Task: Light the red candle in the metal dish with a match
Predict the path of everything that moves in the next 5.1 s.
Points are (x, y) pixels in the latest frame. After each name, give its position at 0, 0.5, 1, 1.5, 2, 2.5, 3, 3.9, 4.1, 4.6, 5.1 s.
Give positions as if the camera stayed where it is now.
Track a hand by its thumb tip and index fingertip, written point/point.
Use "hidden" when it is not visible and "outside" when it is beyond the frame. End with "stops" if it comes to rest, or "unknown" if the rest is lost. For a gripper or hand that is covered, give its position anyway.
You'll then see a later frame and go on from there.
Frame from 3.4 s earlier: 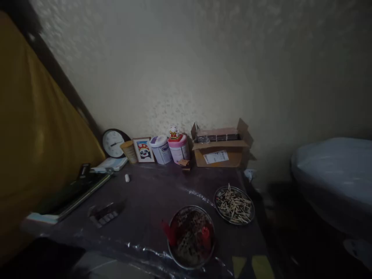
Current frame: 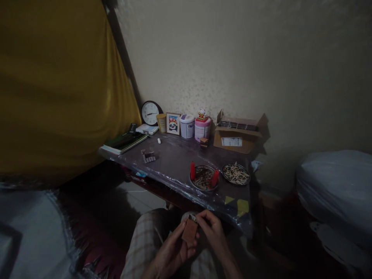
small brown matchbox: (190, 230) (187, 231) (187, 238) (187, 235) (189, 236) (189, 237) (189, 230) (188, 227) (190, 231) (191, 231) (190, 228)
wooden matchstick: hidden hidden hidden hidden hidden hidden (204, 207) (201, 219) (204, 221) (205, 224) hidden
left hand: (186, 222)/(195, 224) (184, 223)/(193, 225) (186, 226)/(195, 235) (185, 224)/(194, 230) (186, 225)/(195, 228) (187, 227)/(194, 226) (185, 222)/(191, 214) (183, 220)/(188, 210) (184, 222)/(190, 211) stops
right hand: (196, 215)/(197, 223) (195, 219)/(194, 222) (194, 226)/(192, 235) (197, 219)/(191, 223) (197, 223)/(194, 231) (197, 226)/(194, 230) (209, 209)/(205, 211) (202, 221)/(205, 225) (206, 221)/(206, 218) (210, 225)/(207, 223) (202, 236)/(203, 223)

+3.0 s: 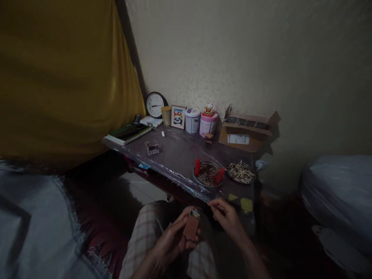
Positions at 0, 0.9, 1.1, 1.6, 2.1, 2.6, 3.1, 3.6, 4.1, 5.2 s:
wooden matchstick: (208, 204) (204, 215) (208, 217) (209, 220) hidden hidden hidden hidden hidden hidden
left hand: (188, 217)/(194, 209) (186, 215)/(192, 205) (188, 217)/(194, 207) (189, 219)/(194, 209) (188, 215)/(193, 208) (192, 216)/(195, 208) (192, 214)/(195, 205) (192, 215)/(194, 214) (191, 215)/(200, 214) (197, 233)/(199, 217)
right hand: (212, 206)/(208, 207) (206, 217)/(209, 221) (210, 218)/(210, 215) (215, 223)/(211, 220) (205, 232)/(207, 219) (201, 234)/(204, 217) (201, 234)/(203, 216) (200, 235)/(201, 218) (204, 232)/(205, 217) (203, 230)/(204, 216)

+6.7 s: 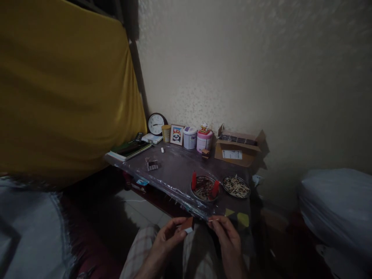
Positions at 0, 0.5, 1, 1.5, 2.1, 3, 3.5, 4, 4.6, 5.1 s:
small brown matchbox: (187, 226) (188, 226) (189, 224) (190, 226) (190, 224) (190, 223) (187, 219) stops
wooden matchstick: (210, 221) (208, 222) (204, 221) (199, 225) (198, 225) (197, 222) (203, 210) (194, 219) stops
left hand: (185, 231)/(185, 221) (187, 231)/(187, 221) (187, 231)/(187, 221) (189, 231)/(189, 221) (189, 229)/(188, 220) (188, 227)/(188, 221) (185, 223)/(184, 218) stops
right hand: (213, 221)/(212, 222) (209, 222)/(209, 223) (208, 221)/(206, 223) (206, 227)/(203, 228) (202, 230)/(199, 226) (204, 229)/(199, 224) (208, 215)/(204, 213) (200, 223)/(196, 222) (201, 222)/(197, 220) (201, 222)/(197, 219)

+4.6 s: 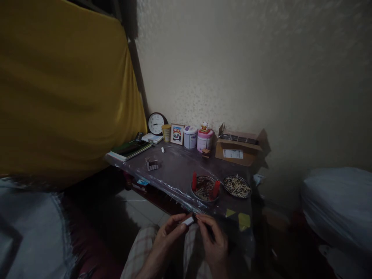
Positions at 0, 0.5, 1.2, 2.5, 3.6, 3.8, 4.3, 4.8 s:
small brown matchbox: (188, 219) (188, 219) (188, 220) (179, 218) stops
wooden matchstick: (196, 219) (196, 219) (196, 219) (205, 199) (217, 191) (218, 190) (220, 186) (221, 184)
left hand: (186, 225)/(185, 216) (186, 224)/(185, 216) (185, 224)/(185, 218) (175, 220)/(177, 216) stops
right hand: (201, 223)/(198, 222) (201, 223)/(198, 220) (202, 223)/(199, 223) (209, 202)/(206, 203) (222, 195)/(219, 194) (222, 194)/(219, 192) (224, 191)/(223, 190) (224, 189)/(223, 188)

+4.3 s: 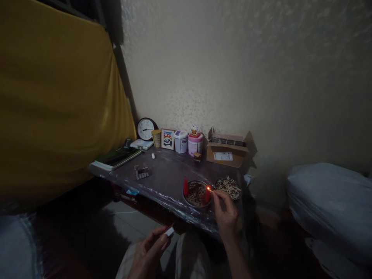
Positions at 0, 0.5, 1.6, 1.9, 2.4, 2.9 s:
wooden matchstick: (211, 191) (211, 188) (212, 188) (213, 186) (216, 185) (242, 193)
right hand: (215, 195)/(213, 194) (215, 193)/(213, 192) (215, 191)/(214, 192) (216, 191)/(215, 191) (221, 190)/(221, 190) (248, 192)/(250, 196)

